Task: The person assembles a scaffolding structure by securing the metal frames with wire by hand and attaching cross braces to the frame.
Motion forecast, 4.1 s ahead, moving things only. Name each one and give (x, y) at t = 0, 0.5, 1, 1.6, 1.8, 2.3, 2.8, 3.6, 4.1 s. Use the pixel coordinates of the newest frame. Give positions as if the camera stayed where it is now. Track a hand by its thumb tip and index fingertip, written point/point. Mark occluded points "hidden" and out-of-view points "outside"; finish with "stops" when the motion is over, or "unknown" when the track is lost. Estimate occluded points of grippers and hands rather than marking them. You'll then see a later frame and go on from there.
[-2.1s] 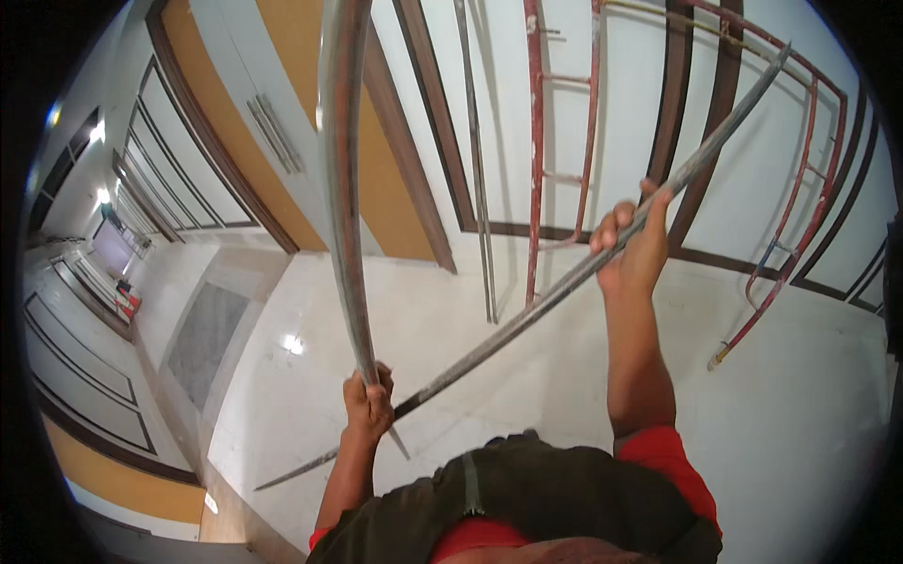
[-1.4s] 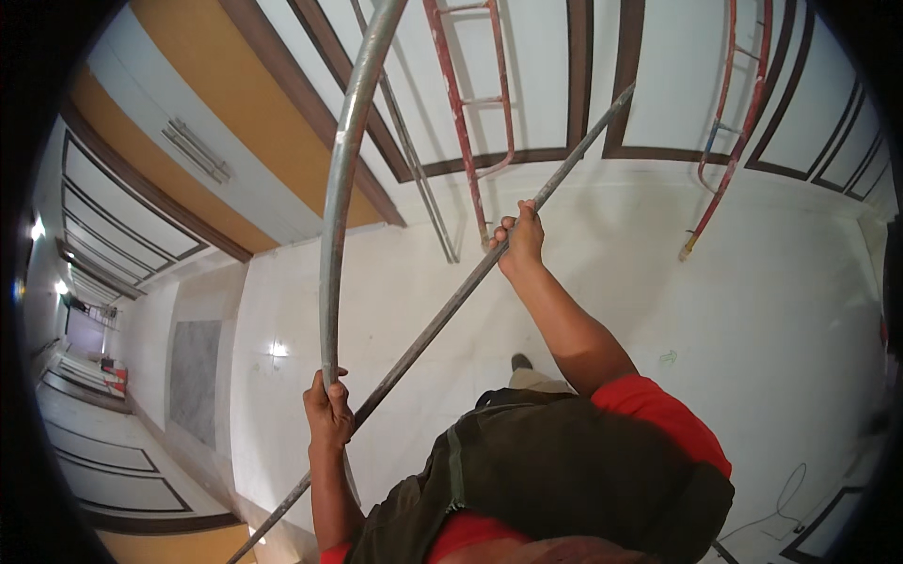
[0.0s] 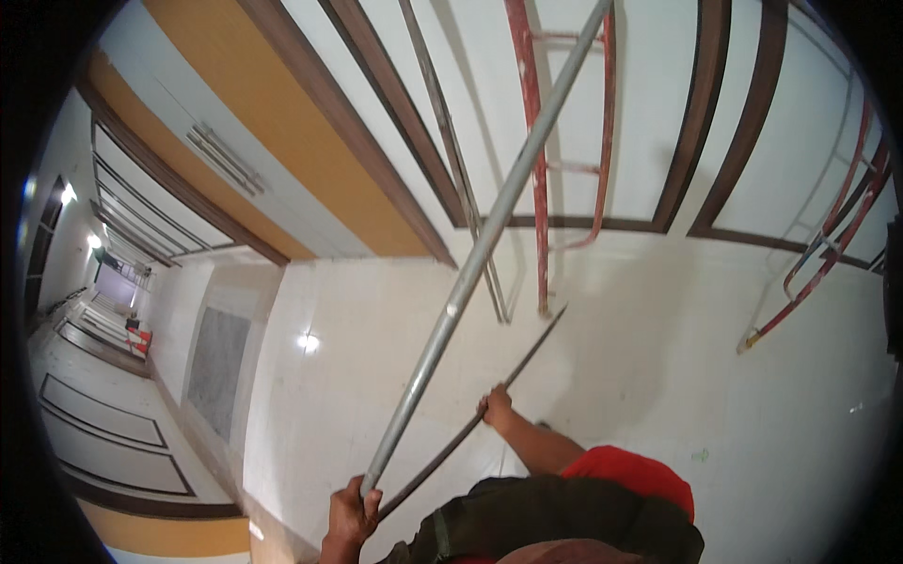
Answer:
gray metal cross brace: (377, 470) (374, 460) (376, 461) (375, 460) (375, 457) (376, 457) (379, 456) (378, 450) (374, 462)

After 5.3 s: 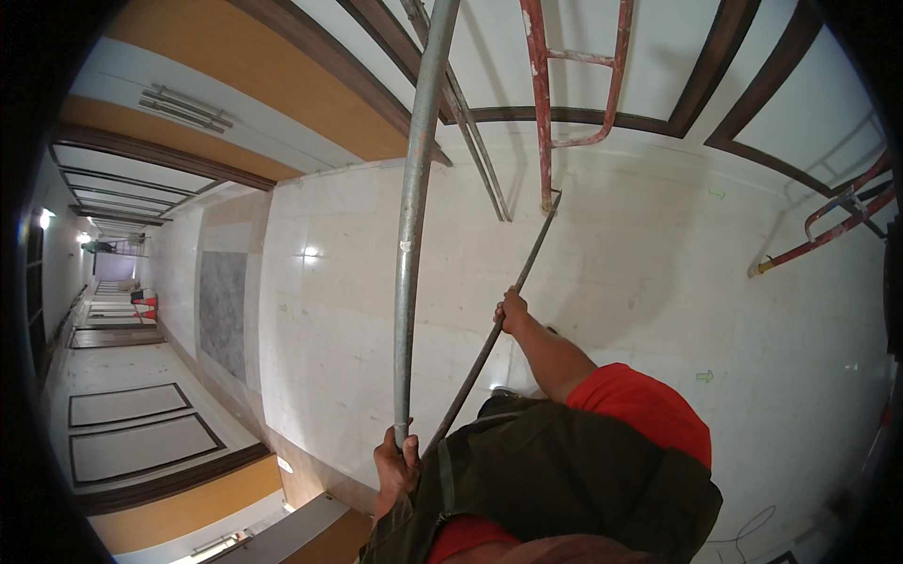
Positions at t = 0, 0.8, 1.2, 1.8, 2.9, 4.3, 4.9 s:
gray metal cross brace: (402, 416) (395, 416) (394, 417) (395, 414) (374, 378) (366, 304) (381, 331)
left hand: (412, 434)/(409, 424) (402, 433)/(397, 423) (401, 431)/(397, 422) (400, 428)/(394, 422) (375, 402)/(362, 394) (386, 301)/(372, 321) (394, 325)/(383, 332)
right hand: (512, 284)/(503, 296) (511, 291)/(501, 296) (510, 288)/(501, 297) (508, 286)/(497, 292) (502, 245)/(511, 249) unknown

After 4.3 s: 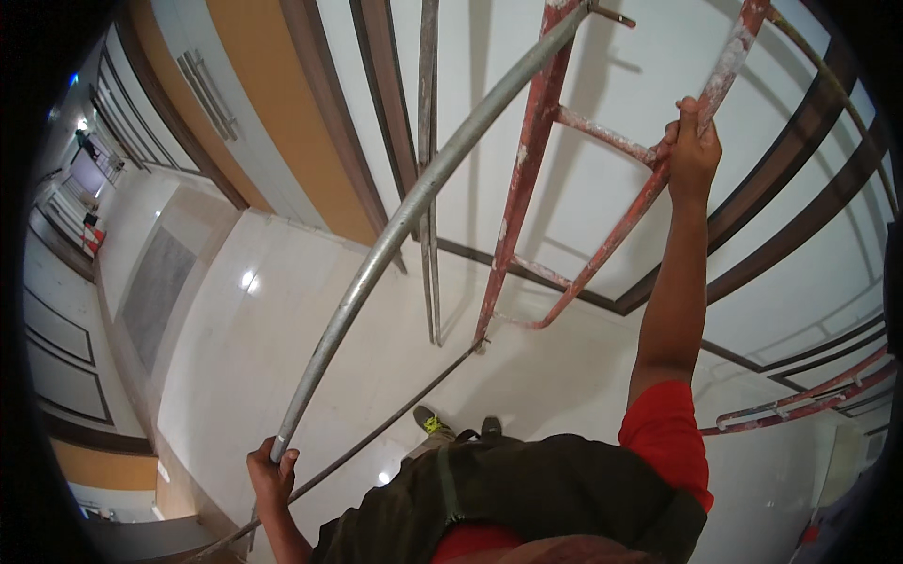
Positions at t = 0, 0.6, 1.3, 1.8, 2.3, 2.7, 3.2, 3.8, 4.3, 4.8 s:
gray metal cross brace: (284, 437) (297, 466) (342, 486) (350, 462) (341, 447) (344, 443) (338, 405) (289, 497) stops
left hand: (300, 446)/(286, 448) (302, 458)/(292, 452) (330, 469)/(313, 453) (317, 483)/(299, 465) (317, 483)/(305, 468) (318, 481)/(299, 462) (318, 483)/(296, 444) (346, 517)/(300, 507) outside outside
right hand: (687, 98)/(673, 111) (686, 97)/(677, 104) (597, 140)/(606, 134) (660, 197)/(699, 187) (550, 148)/(577, 104) (499, 89)/(521, 37) (553, 216)/(608, 133) (598, 381)/(606, 363) (490, 550)/(482, 540) (475, 536)/(467, 524)

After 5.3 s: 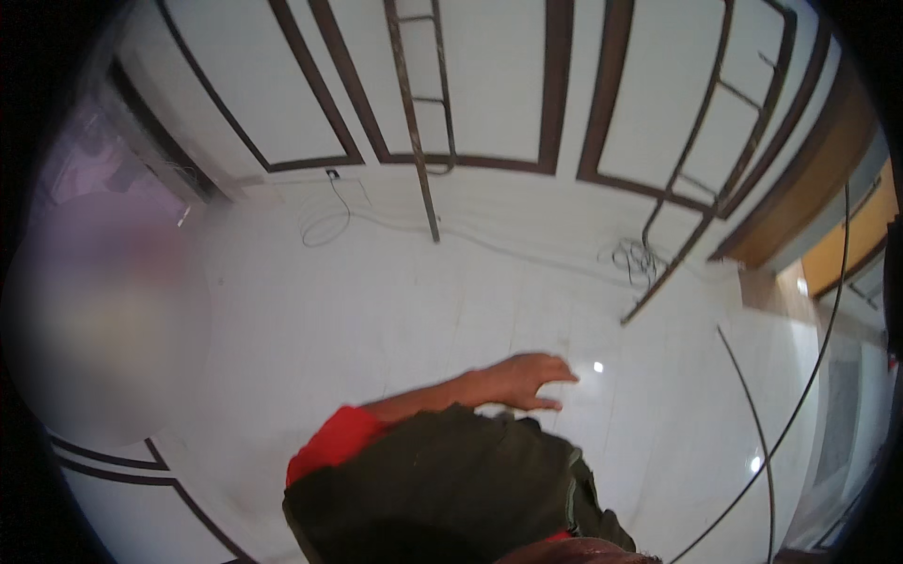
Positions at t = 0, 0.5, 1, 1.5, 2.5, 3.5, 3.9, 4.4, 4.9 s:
left hand: (557, 409)/(574, 380) (541, 351)/(545, 320) (537, 295)/(532, 274) (409, 130)/(409, 122) outside outside outside outside outside
right hand: (589, 475)/(592, 473) (622, 425)/(623, 425) (618, 398)/(617, 404) (582, 289)/(582, 293) (588, 168)/(588, 169) (493, 19)/(501, 20) outside outside outside

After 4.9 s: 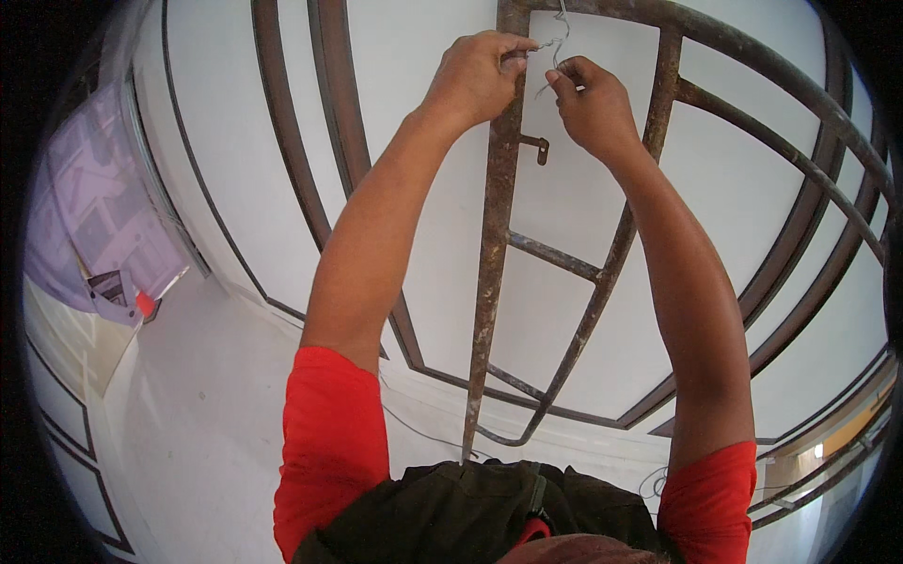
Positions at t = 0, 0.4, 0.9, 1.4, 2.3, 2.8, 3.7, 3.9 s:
thin metal tie wire: (563, 39) (573, 40) (574, 33) (575, 36) (574, 37) (556, 36) (593, 54) (593, 52)
left hand: (528, 58)/(537, 34) (556, 74)/(552, 59) (545, 72)/(550, 51) (559, 78)/(564, 63) (593, 92)/(606, 79) (551, 55)/(566, 66) (592, 87)/(585, 110) (600, 83)/(595, 105)
right hand: (552, 75)/(560, 79) (554, 67)/(555, 74) (559, 63)/(555, 68) (563, 59)/(563, 62) (563, 51)/(591, 43) (585, 26)/(536, 30) outside outside

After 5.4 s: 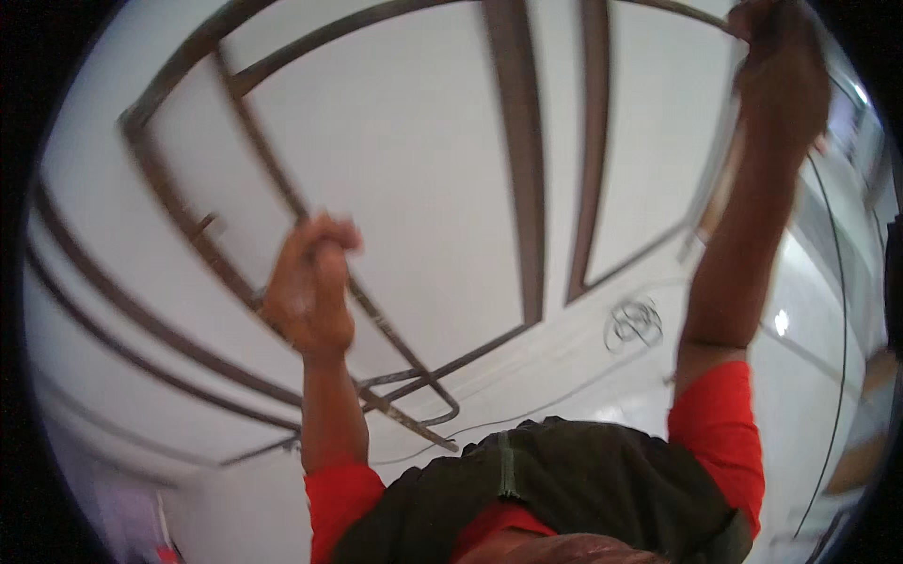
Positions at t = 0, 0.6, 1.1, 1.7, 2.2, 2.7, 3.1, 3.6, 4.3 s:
thin metal tie wire: hidden (634, 415) (718, 563) outside hidden hidden hidden (807, 522) (787, 543)
left hand: (332, 254)/(323, 214) (606, 440)/(608, 421) (691, 541)/(686, 533) (767, 562)/(768, 561) unknown
right hand: (764, 9)/outside (650, 475)/(634, 470) outside unknown

